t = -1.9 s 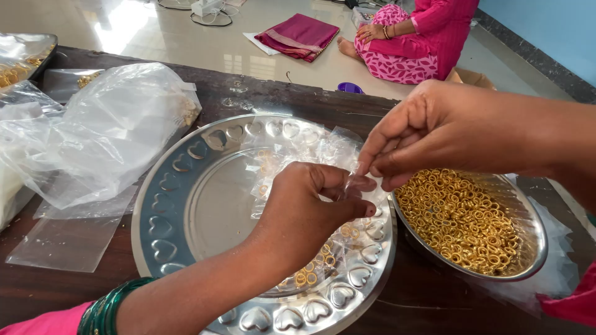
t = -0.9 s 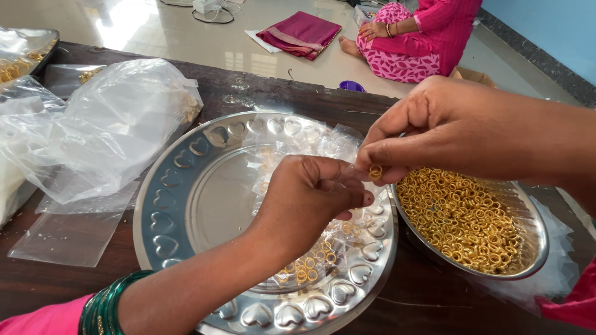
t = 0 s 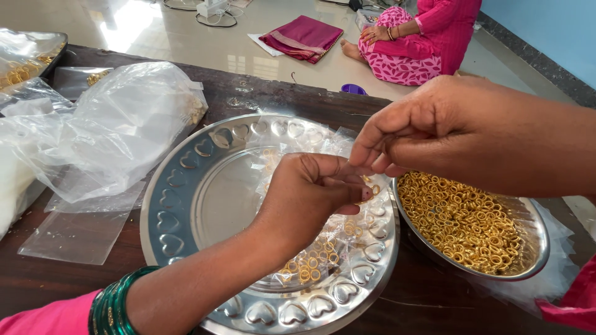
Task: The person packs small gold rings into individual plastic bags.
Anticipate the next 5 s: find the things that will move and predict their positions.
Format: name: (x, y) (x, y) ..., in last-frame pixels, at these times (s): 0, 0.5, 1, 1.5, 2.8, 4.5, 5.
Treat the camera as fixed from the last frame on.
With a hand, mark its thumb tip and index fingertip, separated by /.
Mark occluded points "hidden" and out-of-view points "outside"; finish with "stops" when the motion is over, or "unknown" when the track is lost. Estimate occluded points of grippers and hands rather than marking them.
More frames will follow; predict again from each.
small clear plastic bag: (366, 184) (368, 174) (369, 159) (305, 258) hidden hidden hidden
small clear plastic bag: hidden hidden hidden hidden hidden (484, 217) (420, 213)
small clear plastic bag: hidden hidden hidden hidden hidden (447, 260) (427, 263)
bunch of small gold rings: (370, 185) (371, 179) (367, 178) (308, 269) hidden hidden hidden
left hand: (363, 189)/(371, 187) (358, 176)/(371, 151) (317, 133)/(308, 99) (321, 116)/(316, 74) (331, 150)/(330, 127) (382, 188)/(395, 182) (380, 231)/(388, 203)
right hand: (392, 158)/(372, 165) (386, 169)/(372, 159) (406, 140)/(396, 128) (320, 255)/(312, 233) (339, 293)/(316, 245) (569, 232)/(546, 217) (452, 196)/(429, 187)

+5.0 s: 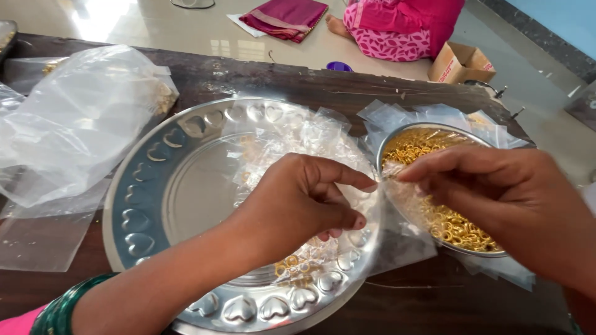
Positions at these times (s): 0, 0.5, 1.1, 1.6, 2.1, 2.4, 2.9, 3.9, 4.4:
small clear plastic bag: (406, 200) (392, 184) (383, 161) (396, 174) (397, 168) (386, 163) (396, 172) (400, 178) (393, 179)
left hand: (363, 223)/(372, 191) (346, 187)/(355, 185) (361, 175)/(356, 183) (354, 181)/(358, 180) (354, 181)/(355, 182) (344, 167)/(356, 170) (347, 172)/(352, 170) (352, 182)/(357, 180) (352, 185)/(354, 183)
right hand: (439, 181)/(415, 172) (444, 285)/(429, 256) (414, 202)/(400, 149) (435, 172)/(435, 166) (440, 156)/(430, 157) (436, 153)/(425, 153) (430, 166)/(408, 155) (430, 160)/(407, 152) (442, 152)/(423, 146)

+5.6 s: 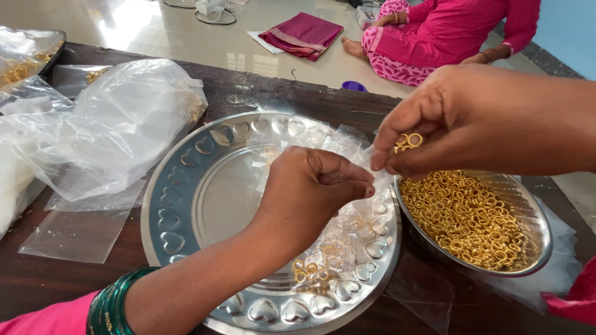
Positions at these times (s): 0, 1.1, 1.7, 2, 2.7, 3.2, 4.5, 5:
small clear plastic bag: (374, 175) (371, 177) (304, 256) (304, 256) hidden hidden hidden hidden
small clear plastic bag: (422, 298) (422, 298) (422, 298) (422, 298) (399, 222) (400, 190) (421, 222) (400, 216)
bunch of small gold rings: (408, 142) (376, 196) (293, 268) (293, 268) hidden hidden hidden hidden
left hand: (366, 191)/(367, 185) (351, 148)/(346, 131) (338, 133)/(331, 112) (344, 143)/(344, 125) (390, 206)/(396, 179) (385, 220)/(383, 218) (392, 238)/(391, 200) (390, 213)/(392, 200)
right hand: (391, 173)/(386, 171) (396, 164)/(368, 138) (420, 231)/(408, 210) (436, 325)/(432, 290) (412, 223)/(410, 199) (417, 221)/(422, 136) (411, 234)/(403, 225) (432, 201)/(424, 191)

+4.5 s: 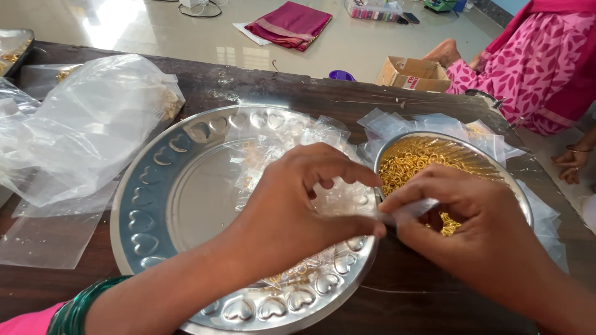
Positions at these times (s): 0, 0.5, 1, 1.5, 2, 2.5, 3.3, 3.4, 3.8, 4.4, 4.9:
small clear plastic bag: (406, 212) (386, 207) (391, 203) (390, 186) (373, 184) (369, 179) (375, 179) (376, 179) (375, 179) (372, 181) (380, 185)
bunch of small gold rings: hidden hidden hidden hidden hidden (414, 197) (420, 173) (421, 173) (425, 170) (447, 153) (475, 131)
left hand: (376, 230)/(374, 191) (373, 204)/(376, 191) (363, 204)/(366, 206) (358, 195)/(360, 195) (351, 186)/(354, 194) (344, 182)/(358, 182) (346, 187)/(360, 184) (346, 188)/(360, 184) (347, 189)/(360, 186) (346, 184)/(355, 183) (355, 191)/(351, 192)
right hand: (398, 225)/(390, 215) (418, 191)/(410, 180) (390, 220)/(385, 178) (447, 160)/(436, 139) (407, 209)/(406, 197) (406, 206)/(399, 193) (428, 166)/(413, 159) (429, 164)/(413, 158) (430, 162)/(416, 156) (443, 164)/(433, 162) (468, 141)/(448, 136)

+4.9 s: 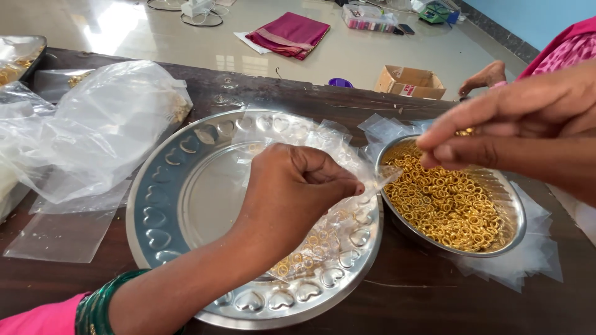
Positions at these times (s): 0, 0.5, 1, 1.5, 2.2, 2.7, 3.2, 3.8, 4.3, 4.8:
small clear plastic bag: (377, 181) (365, 181) (356, 183) (362, 175) (374, 158) (313, 243) (313, 243) (313, 243) (313, 243) hidden
small clear plastic bag: hidden hidden hidden hidden hidden hidden hidden (547, 206) (571, 181) (376, 155)
bunch of small gold rings: (465, 132) (402, 162) (382, 177) (362, 193) (374, 168) (305, 256) (305, 256) (305, 256) (305, 256) hidden
left hand: (354, 187)/(351, 188) (352, 191)/(346, 190) (360, 192)/(355, 178) (356, 171)/(361, 165) (324, 134)/(330, 121) (311, 126)/(323, 114) (324, 145)/(338, 137) (332, 153)/(347, 143) (355, 168)/(370, 158) (356, 177)/(359, 180)
right hand: (458, 141)/(440, 137) (382, 179)/(375, 176) (373, 182)/(360, 174) (384, 166)/(366, 144) (396, 159)/(400, 156) (349, 201)/(338, 180) unknown

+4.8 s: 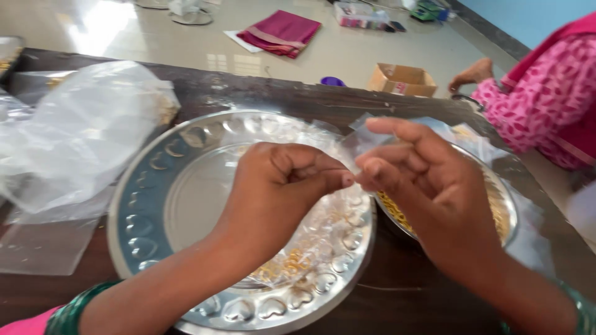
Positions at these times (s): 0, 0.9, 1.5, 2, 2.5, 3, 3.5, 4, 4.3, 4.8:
small clear plastic bag: (365, 158) (352, 191) (343, 186) (356, 196) (378, 191) (369, 193) (351, 184) (350, 194) (347, 197) (342, 192)
bunch of small gold rings: hidden hidden hidden hidden hidden hidden (423, 168) (406, 169) (414, 170) (407, 166)
left hand: (345, 182)/(349, 184) (343, 179)/(347, 180) (347, 171)/(339, 188) (361, 217)/(359, 201) (351, 192)/(350, 195) (347, 190)/(350, 191) (334, 183)/(335, 177) (342, 186)/(352, 187) (346, 187)/(348, 195) (331, 178)/(347, 182)
right hand: (375, 172)/(370, 132) (380, 189)/(391, 138) (364, 210)/(405, 128) (390, 180)/(425, 118) (404, 195)/(411, 180) (383, 199)/(385, 192) (428, 151)/(418, 155) (407, 166)/(393, 164) (409, 160)/(392, 159) (419, 157)/(395, 157)

